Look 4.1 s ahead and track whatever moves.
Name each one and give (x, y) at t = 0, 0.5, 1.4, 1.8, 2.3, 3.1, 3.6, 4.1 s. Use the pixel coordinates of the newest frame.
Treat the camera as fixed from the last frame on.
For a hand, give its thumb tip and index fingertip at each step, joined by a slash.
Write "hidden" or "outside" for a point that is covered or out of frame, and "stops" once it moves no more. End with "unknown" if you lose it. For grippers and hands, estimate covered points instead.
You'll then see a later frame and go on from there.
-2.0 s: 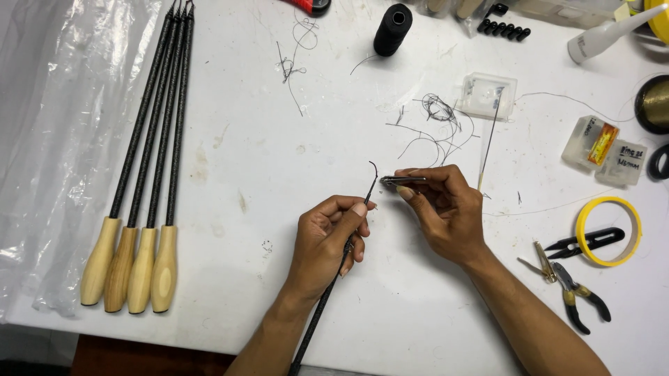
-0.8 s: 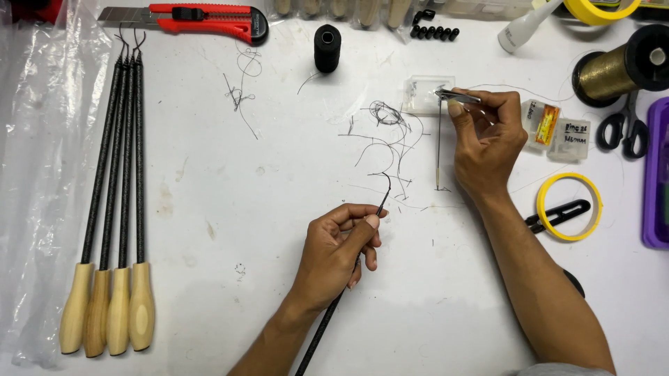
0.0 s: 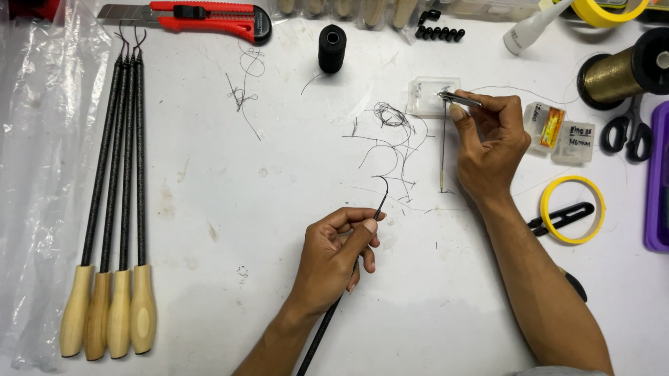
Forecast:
thin black rod with curved string tip: (348, 280) (349, 281) (363, 309) (365, 306) (367, 304) stops
silver nail clipper: (460, 99) (460, 100) (475, 252) (445, 267) (439, 268) stops
left hand: (371, 224)/(383, 222) (373, 225)/(385, 221) (400, 249)/(410, 251) (399, 251)/(407, 254) stops
right hand: (455, 106)/(471, 102) (455, 107)/(471, 103) (476, 265)/(508, 262) (442, 281)/(472, 278) (435, 282)/(467, 280) (431, 282)/(462, 280) stops

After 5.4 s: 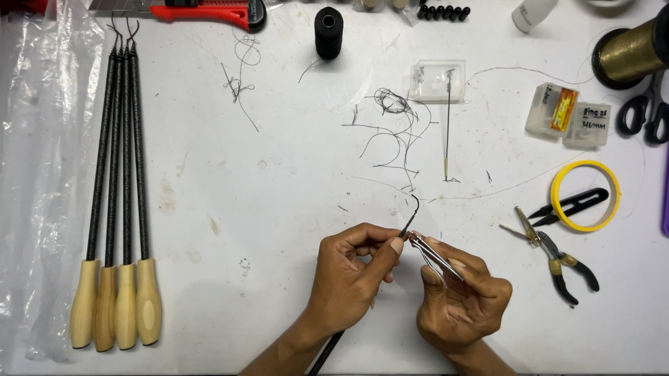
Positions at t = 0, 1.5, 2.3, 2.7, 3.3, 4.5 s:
thin black rod with curved string tip: (368, 292) (368, 292) (367, 292) (354, 289) (303, 287) (303, 280)
silver nail clipper: (436, 257) (437, 257) (459, 254) (456, 243) (384, 198) (364, 186)
left hand: (401, 242)/(406, 245) (401, 241)/(407, 245) (397, 237)/(410, 243) (382, 232)/(394, 233) (321, 214)/(334, 204) (321, 216)/(331, 198)
right hand: (429, 270)/(461, 268) (429, 271)/(462, 269) (452, 272)/(486, 262) (463, 256)/(486, 235) (383, 211)/(396, 184) (362, 199)/(370, 179)

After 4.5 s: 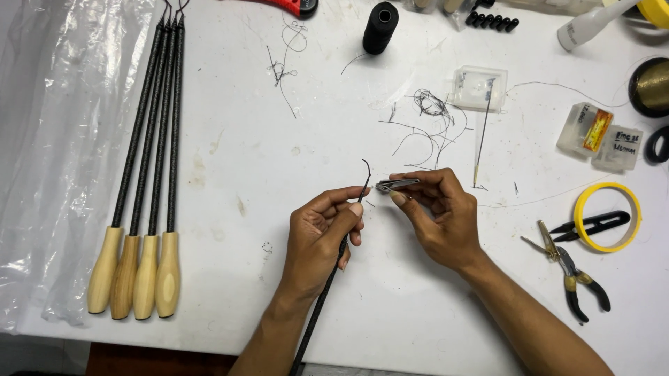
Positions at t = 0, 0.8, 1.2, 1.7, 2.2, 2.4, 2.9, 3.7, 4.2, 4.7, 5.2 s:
thin black rod with curved string tip: (332, 269) (332, 269) (335, 270) (355, 280) (372, 269) (375, 266) (373, 272) (373, 266) (372, 267) (377, 263) (380, 265)
silver nail clipper: (398, 184) (395, 186) (396, 186) (457, 163) (528, 96) (522, 92) (520, 93) (515, 92) (512, 93) (512, 93) (521, 91)
left hand: (357, 209)/(366, 193) (356, 208)/(365, 194) (358, 210)/(367, 195) (386, 220)/(396, 205) (396, 223)/(411, 194) (397, 223)/(416, 192) (382, 186)/(417, 183) (408, 186)/(418, 199) (409, 190)/(419, 200) (409, 186)/(428, 184) (411, 189)/(434, 184)
right hand: (395, 196)/(405, 177) (392, 200)/(401, 181) (394, 197)/(401, 181) (455, 171)/(473, 160) (526, 102)/(549, 101) (517, 97)/(536, 96) (515, 95)/(536, 96) (510, 96)/(528, 97) (508, 96)/(525, 97) (505, 97)/(524, 98) (512, 97)/(533, 97)

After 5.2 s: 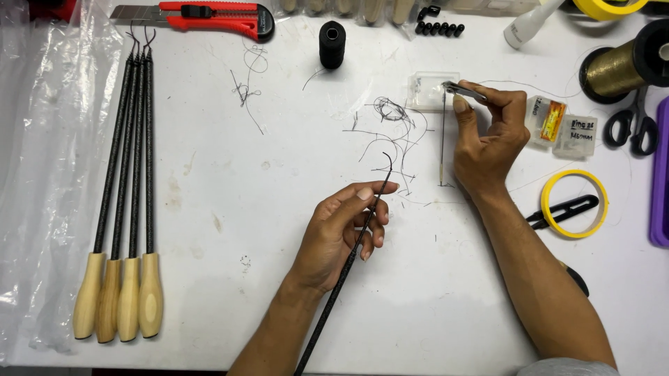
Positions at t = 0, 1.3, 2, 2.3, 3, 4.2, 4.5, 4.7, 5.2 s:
thin black rod with curved string tip: (346, 267) (360, 283) stops
silver nail clipper: (465, 91) (462, 230) (443, 234) stops
left hand: (368, 192)/(393, 185) (397, 219)/(401, 229) (401, 222)/(409, 227) stops
right hand: (458, 97)/(477, 96) (461, 243)/(492, 240) (438, 249)/(469, 246) stops

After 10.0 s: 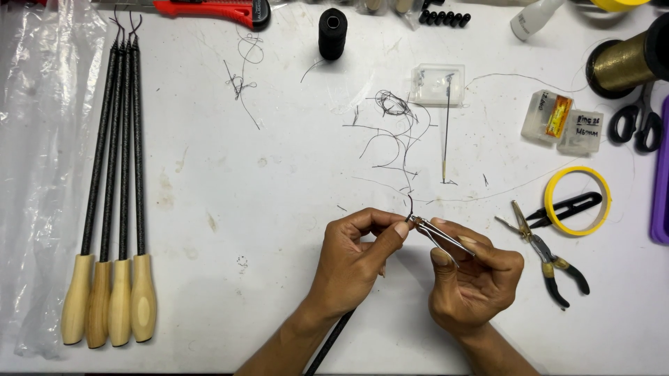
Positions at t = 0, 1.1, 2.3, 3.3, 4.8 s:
thin black rod with curved string tip: (364, 288) (367, 295) (372, 299) stops
silver nail clipper: (443, 236) (480, 227) (493, 228) (485, 228) (459, 244)
left hand: (404, 224)/(412, 231) (407, 227)/(416, 236) (416, 229)/(430, 241) (412, 229)/(424, 243) (420, 231)/(426, 245)
right hand: (440, 251)/(472, 246) (472, 245)/(509, 236) (486, 246)/(521, 235) (476, 246)/(512, 236) (457, 260)/(487, 254)

